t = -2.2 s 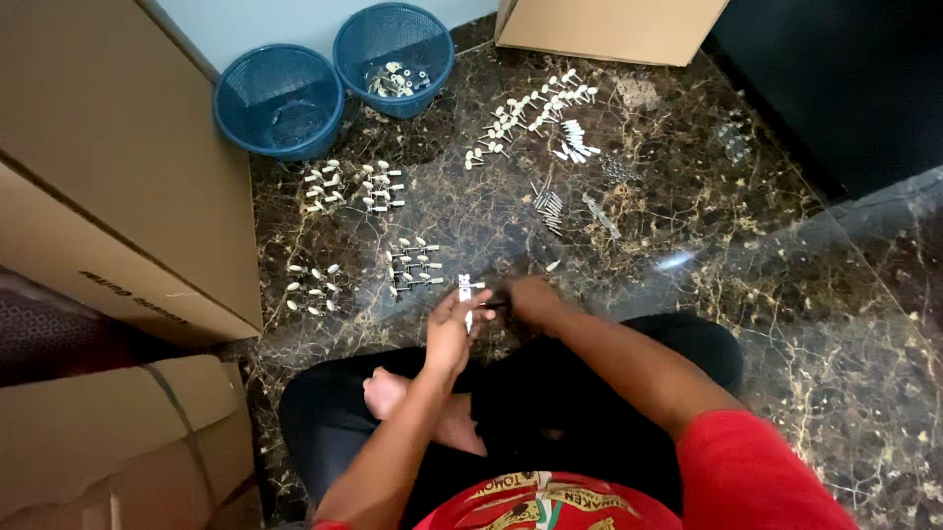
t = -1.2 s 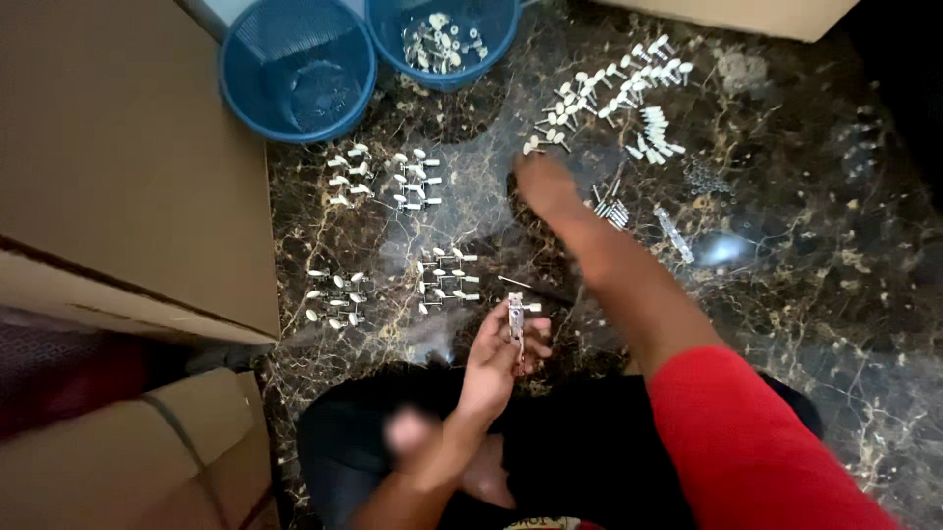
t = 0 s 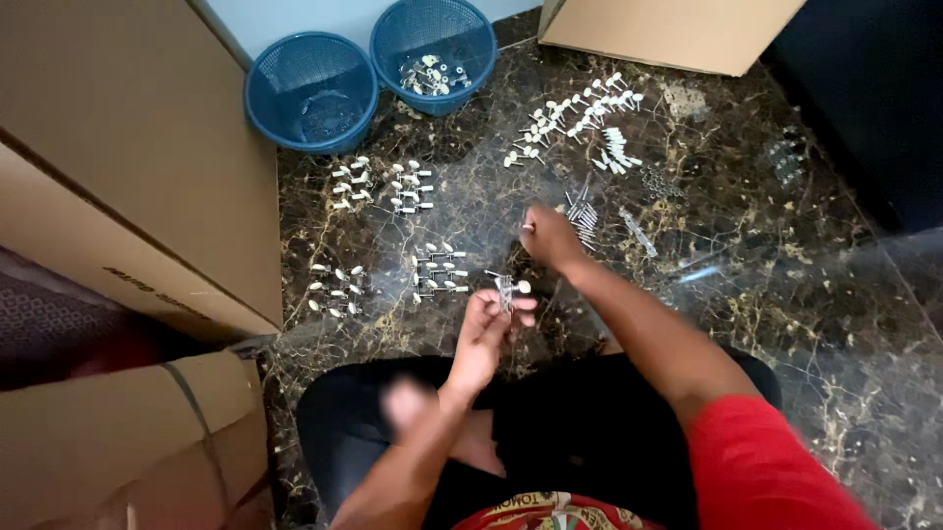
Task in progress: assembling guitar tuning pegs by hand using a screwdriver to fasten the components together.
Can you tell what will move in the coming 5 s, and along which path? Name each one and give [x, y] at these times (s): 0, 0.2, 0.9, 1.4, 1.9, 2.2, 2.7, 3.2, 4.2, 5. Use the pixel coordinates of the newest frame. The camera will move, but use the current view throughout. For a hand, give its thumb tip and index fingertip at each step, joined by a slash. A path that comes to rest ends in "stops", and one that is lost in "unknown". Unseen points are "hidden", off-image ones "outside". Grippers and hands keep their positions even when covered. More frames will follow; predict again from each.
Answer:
metal tuner mounting plate: [505, 293] [504, 297] [494, 292] [496, 294] [500, 294] [502, 293] [500, 293] [503, 294] [503, 293] [483, 286]
tuning key with cream knob: [526, 227] [534, 242] [514, 313] [510, 315] [511, 315] [514, 313] hidden hidden [518, 306] [501, 289]
left hand: [506, 314]/[503, 300] [509, 316]/[505, 299] [494, 315]/[504, 307] [495, 320]/[506, 316] [496, 319]/[507, 315] [501, 318]/[514, 321] [498, 318]/[506, 324] [503, 322]/[510, 327] [504, 317]/[516, 317] [491, 306]/[500, 306]
right hand: [526, 231]/[533, 235] [535, 244]/[530, 239] [513, 316]/[508, 310] [512, 314]/[509, 310] [509, 315]/[507, 310] [512, 312]/[511, 309] [510, 313]/[511, 310] [514, 313]/[517, 308] [669, 227]/[666, 235] [648, 178]/[645, 176]

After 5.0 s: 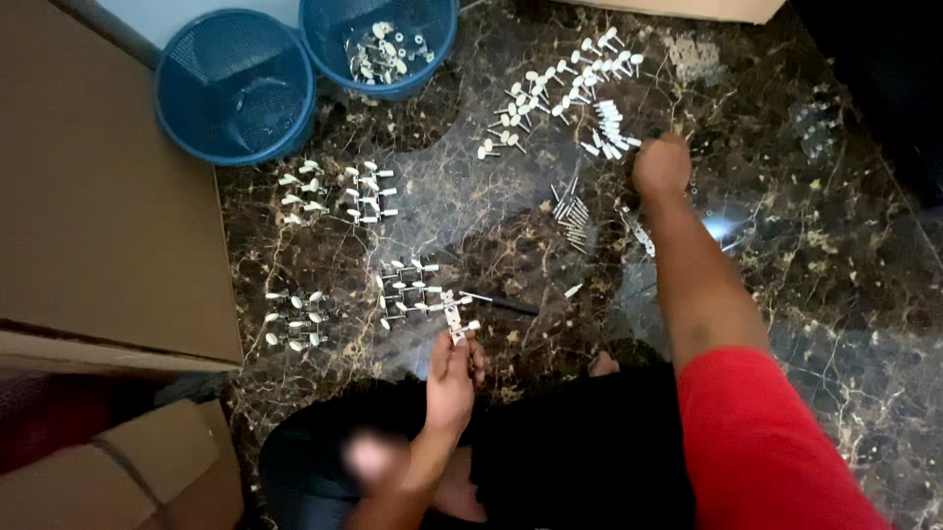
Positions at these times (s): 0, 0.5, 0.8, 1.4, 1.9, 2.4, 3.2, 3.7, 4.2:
right hand: [648, 157]/[645, 154] [520, 288]/[531, 286] [515, 294]/[518, 293] [515, 295]/[520, 293] [513, 295]/[511, 292] [508, 290]/[509, 291] [504, 299]/[510, 296] [519, 287]/[518, 286] [526, 304]/[530, 302]

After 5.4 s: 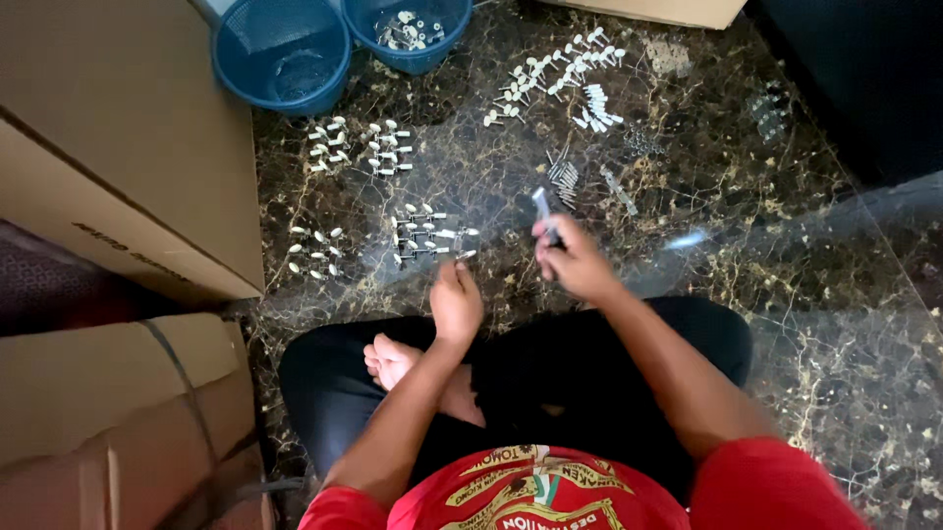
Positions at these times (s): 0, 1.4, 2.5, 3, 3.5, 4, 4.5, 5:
metal tuner mounting plate: [457, 247] [489, 254] [482, 253] [481, 256] [422, 246] [444, 239] [458, 240] [448, 242]
black-handled screwdriver: [548, 224] hidden [497, 265] [503, 284] [508, 298] [495, 330] stops
left hand: [456, 267]/[464, 274] [489, 277]/[488, 285] [480, 280]/[491, 285] [478, 274]/[487, 284] [430, 266]/[445, 262] [453, 259]/[466, 254] [462, 271]/[475, 264] [446, 264]/[454, 262]
right hand: [548, 251]/[536, 229] [493, 274]/[495, 229] [498, 278]/[488, 234] [491, 272]/[483, 238] [511, 310]/[508, 292] [492, 268]/[509, 249] [515, 246]/[515, 243] [498, 237]/[497, 230]

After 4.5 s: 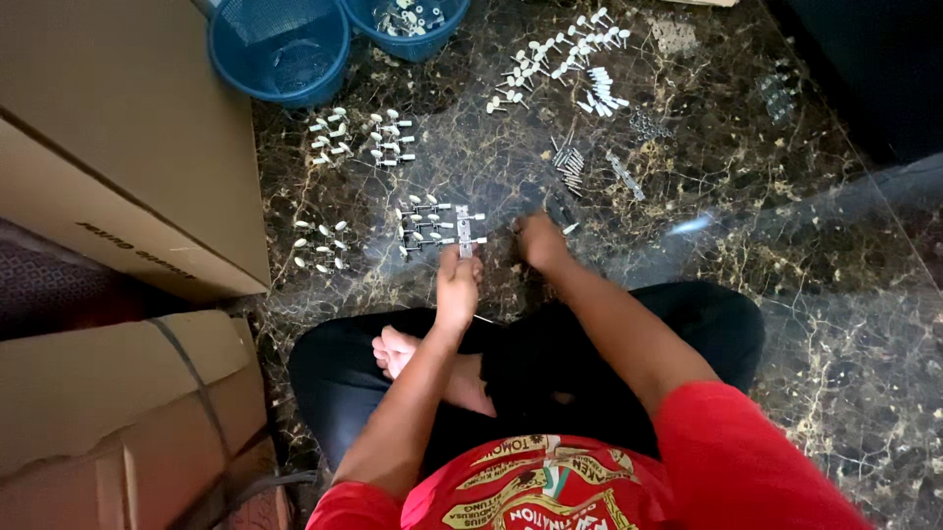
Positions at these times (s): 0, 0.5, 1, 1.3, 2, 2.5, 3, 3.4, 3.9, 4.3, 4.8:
metal tuner mounting plate: [464, 231] [454, 234] [469, 237] [471, 236] [470, 239] [471, 237] [469, 241] [469, 243] [476, 244] stops
white tuner post sleeve: [570, 228] [570, 228] [570, 228] [570, 228] [570, 228] [570, 228] [570, 228] [544, 236] [513, 246] [489, 253] [494, 255]
left hand: [468, 263]/[481, 255] [452, 256]/[460, 254] [463, 262]/[473, 265] [465, 263]/[474, 263] [461, 261]/[473, 265] [461, 261]/[475, 272] [464, 260]/[475, 271] [466, 260]/[476, 269] [468, 264]/[479, 272] [467, 259]/[476, 257] [468, 261]/[478, 259]
right hand: [520, 236]/[520, 233] [504, 228]/[503, 221] [480, 256]/[475, 257] [478, 254]/[478, 254] [475, 260]/[470, 260] [472, 262]/[473, 260] [502, 227]/[494, 227] [567, 222]/[577, 237] [515, 235]/[509, 238] [487, 255]/[484, 246] [489, 253]/[485, 247]

